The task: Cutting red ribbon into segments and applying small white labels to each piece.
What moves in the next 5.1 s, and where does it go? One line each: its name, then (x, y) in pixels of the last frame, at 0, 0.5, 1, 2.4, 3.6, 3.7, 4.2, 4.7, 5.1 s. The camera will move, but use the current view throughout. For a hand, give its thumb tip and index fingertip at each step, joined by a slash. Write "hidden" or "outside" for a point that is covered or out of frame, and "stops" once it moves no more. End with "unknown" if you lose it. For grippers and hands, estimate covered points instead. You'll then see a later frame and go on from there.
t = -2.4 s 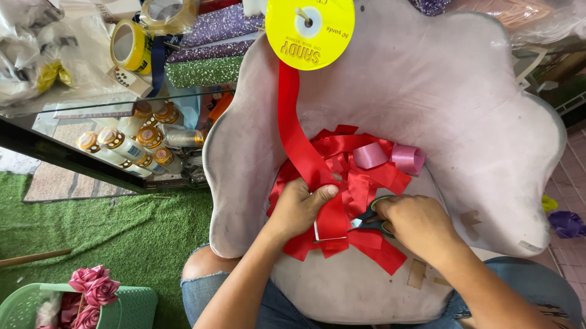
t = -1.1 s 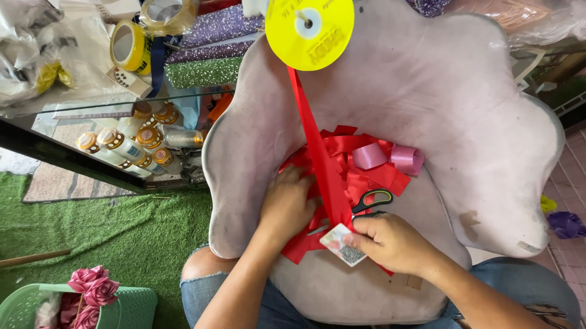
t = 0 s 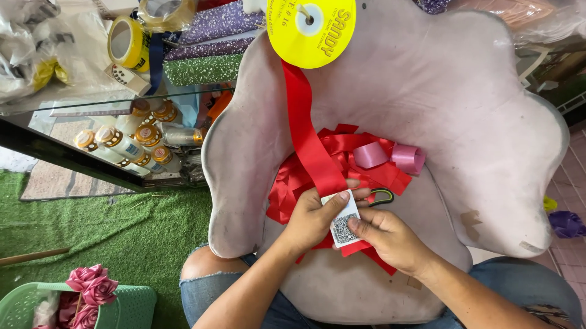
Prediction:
black-handled scissors: (372, 200) (372, 200) (372, 200) (372, 200) (359, 216) (360, 216) (356, 219) (372, 206) (383, 206)
small white card with QR code: (342, 218) (344, 220) (354, 222) (340, 219) (340, 218) (338, 215) (329, 205) (320, 203) (320, 202)
long red ribbon strand: (309, 148) (309, 147) (319, 153) (313, 150) (304, 151) (302, 151) (295, 147) (289, 145) (287, 143)
left hand: (346, 193)/(359, 184) (344, 196)/(356, 184) (340, 225)/(342, 200) (354, 197)/(355, 208) (332, 185)/(347, 192) (331, 182)/(345, 190) (324, 179)/(334, 184) (322, 175)/(327, 185) (315, 175)/(326, 188)
right hand: (349, 220)/(333, 224) (349, 218)/(337, 227) (356, 217)/(347, 229) (345, 217)/(345, 232) (379, 218)/(374, 197) (380, 221)/(372, 203) (382, 221)/(359, 201) (404, 217)/(385, 192) (417, 216)/(389, 187)

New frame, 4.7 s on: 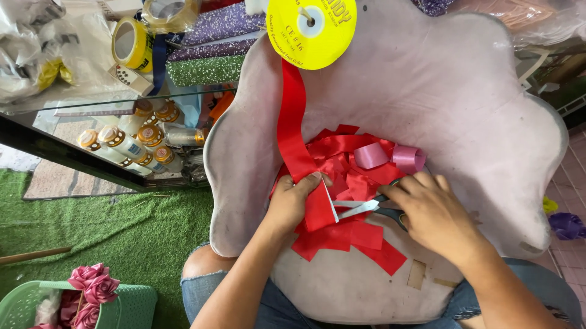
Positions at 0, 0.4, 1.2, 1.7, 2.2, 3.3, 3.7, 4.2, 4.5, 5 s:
black-handled scissors: (374, 206) (383, 206) (379, 213) (383, 205) (357, 226) (350, 237) (350, 235) (348, 236) (344, 239) (348, 251)
small white card with QR code: (322, 203) (322, 202) (322, 205) (323, 207) (328, 211) (321, 217) (319, 214) (323, 214) (327, 217) (325, 209)
long red ribbon strand: (291, 144) (290, 143) (295, 145) (297, 147) (306, 147) (310, 148) (304, 147) (305, 148) (311, 148) (301, 148)
left hand: (324, 175)/(329, 185) (317, 174)/(328, 187) (319, 177)/(329, 190) (321, 179)/(331, 192) (327, 183)/(336, 196) (325, 187)/(334, 203) (320, 184)/(330, 200) (335, 184)/(337, 199) (342, 188)/(343, 206) (323, 179)/(332, 194)
right hand: (406, 218)/(386, 193) (419, 216)/(391, 187) (418, 219)/(385, 195) (422, 215)/(390, 186) (396, 226)/(360, 206) (381, 243)/(354, 219) (387, 237)/(357, 222) (368, 262)/(354, 219) (364, 270)/(348, 224) (381, 255)/(355, 240)

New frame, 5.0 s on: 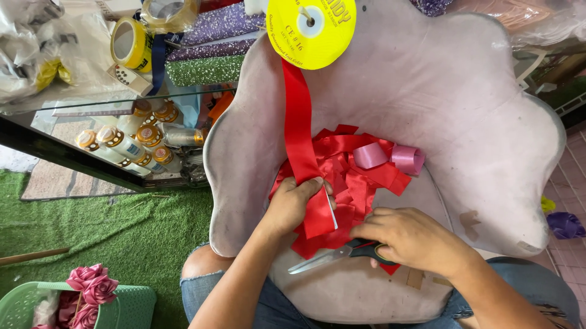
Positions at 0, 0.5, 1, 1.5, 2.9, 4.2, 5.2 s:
black-handled scissors: (346, 250) (371, 217) (410, 208) (410, 208) (410, 208) (410, 208) (373, 216)
small white card with QR code: (323, 209) (349, 212) (354, 210) (354, 218) (348, 223) (352, 216) (331, 210)
long red ribbon strand: (299, 148) (307, 149) (329, 138) (312, 157) (294, 154) (325, 146) (290, 147)
left hand: (322, 179)/(330, 194) (344, 188)/(346, 185) (327, 205)/(325, 166) (326, 228)/(327, 205) (348, 265)/(360, 185) (345, 195)/(348, 198) (327, 175)/(346, 184)
right hand: (379, 254)/(353, 240) (369, 208)/(366, 196) (364, 212)/(364, 207) (359, 218)/(355, 214) (353, 227)/(350, 229) (361, 208)/(349, 211) (396, 224)/(381, 208)

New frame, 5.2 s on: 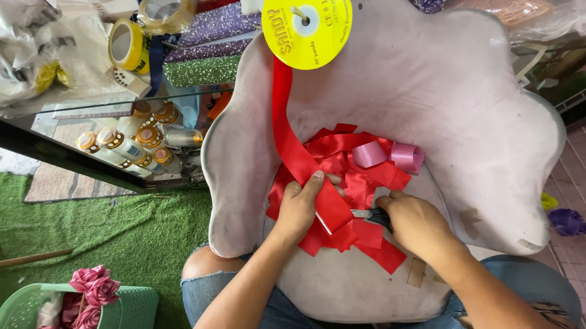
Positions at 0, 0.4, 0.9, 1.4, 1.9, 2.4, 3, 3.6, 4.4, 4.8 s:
black-handled scissors: (373, 215) (374, 214) (381, 201) (382, 207) (361, 222) (357, 230) (357, 224) (352, 230) (373, 213) (404, 204)
small white card with QR code: (330, 209) (328, 207) (313, 205) (316, 207) (321, 214) (317, 217) (322, 211) (326, 212) (334, 223) (353, 214)
long red ribbon strand: (287, 146) (283, 144) (280, 141) (284, 142) (300, 147) (298, 148) (292, 146) (295, 147) (298, 151) (305, 147)
left hand: (325, 174)/(344, 183) (319, 173)/(336, 184) (309, 165)/(325, 181) (314, 168)/(329, 187) (322, 177)/(337, 198) (318, 178)/(334, 198) (318, 174)/(334, 192) (320, 176)/(335, 195) (339, 198)/(322, 214) (346, 205)/(343, 185)
right hand: (396, 223)/(380, 206) (403, 225)/(385, 205) (420, 217)/(391, 187) (419, 211)/(386, 187) (399, 226)/(364, 207) (397, 231)/(361, 215) (395, 229)/(363, 210) (392, 234)/(359, 218) (377, 200)/(379, 189) (356, 215)/(356, 189)

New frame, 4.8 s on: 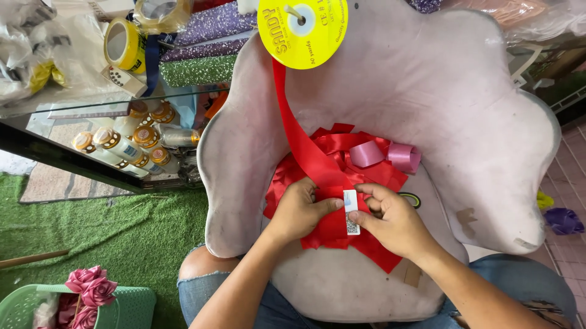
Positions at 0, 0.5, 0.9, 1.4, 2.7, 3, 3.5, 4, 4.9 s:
black-handled scissors: (405, 201) (405, 201) (405, 201) (405, 201) (405, 201) (405, 201) (405, 201) (405, 201) (372, 214)
small white card with QR code: (350, 213) (347, 243) (345, 228) (341, 212) (355, 224) (348, 207) (347, 199) (339, 216) (332, 213)
long red ribbon strand: (301, 146) (313, 159) (318, 146) (303, 149) (315, 146) (316, 142) (315, 141) (304, 145) (295, 149)
left hand: (342, 204)/(339, 185) (304, 204)/(305, 200) (339, 279)/(358, 231) (350, 199)/(358, 178) (345, 217)/(349, 194) (356, 208)/(338, 236) (365, 219)/(382, 225) (337, 191)/(351, 201) (322, 182)/(335, 187)
right hand: (352, 214)/(352, 188) (351, 242)/(346, 222) (344, 225)/(341, 214) (344, 218)/(340, 215) (353, 216)/(349, 216) (401, 166)/(367, 192) (359, 203)/(368, 221) (341, 221)/(348, 241) (402, 211)/(385, 200)

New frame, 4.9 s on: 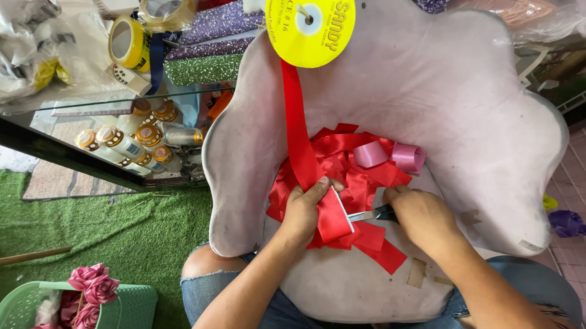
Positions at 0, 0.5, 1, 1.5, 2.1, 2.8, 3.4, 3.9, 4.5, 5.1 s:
black-handled scissors: (377, 214) (385, 202) (384, 207) (375, 211) (371, 219) (376, 211) (372, 219) (363, 224) (364, 229) (355, 234)
small white card with QR code: (337, 213) (323, 203) (323, 203) (324, 209) (325, 211) (326, 210) (327, 211) (329, 215) (326, 215) (324, 217)
long red ribbon strand: (299, 148) (284, 141) (286, 142) (298, 144) (306, 145) (301, 146) (308, 146) stops
left hand: (327, 181)/(340, 187) (312, 167)/(325, 184) (312, 168)/(325, 184) (318, 174)/(330, 189) (323, 176)/(334, 194) (320, 172)/(328, 188) (323, 173)/(330, 190) (324, 175)/(333, 192) (326, 177)/(334, 194) (327, 180)/(336, 198)
right hand: (407, 211)/(389, 201) (420, 222)/(397, 189) (423, 215)/(390, 189) (415, 215)/(378, 198) (412, 226)/(375, 203) (420, 221)/(382, 192) (414, 226)/(377, 202) (405, 229)/(366, 207) (408, 228)/(365, 211) (394, 235)/(358, 216)

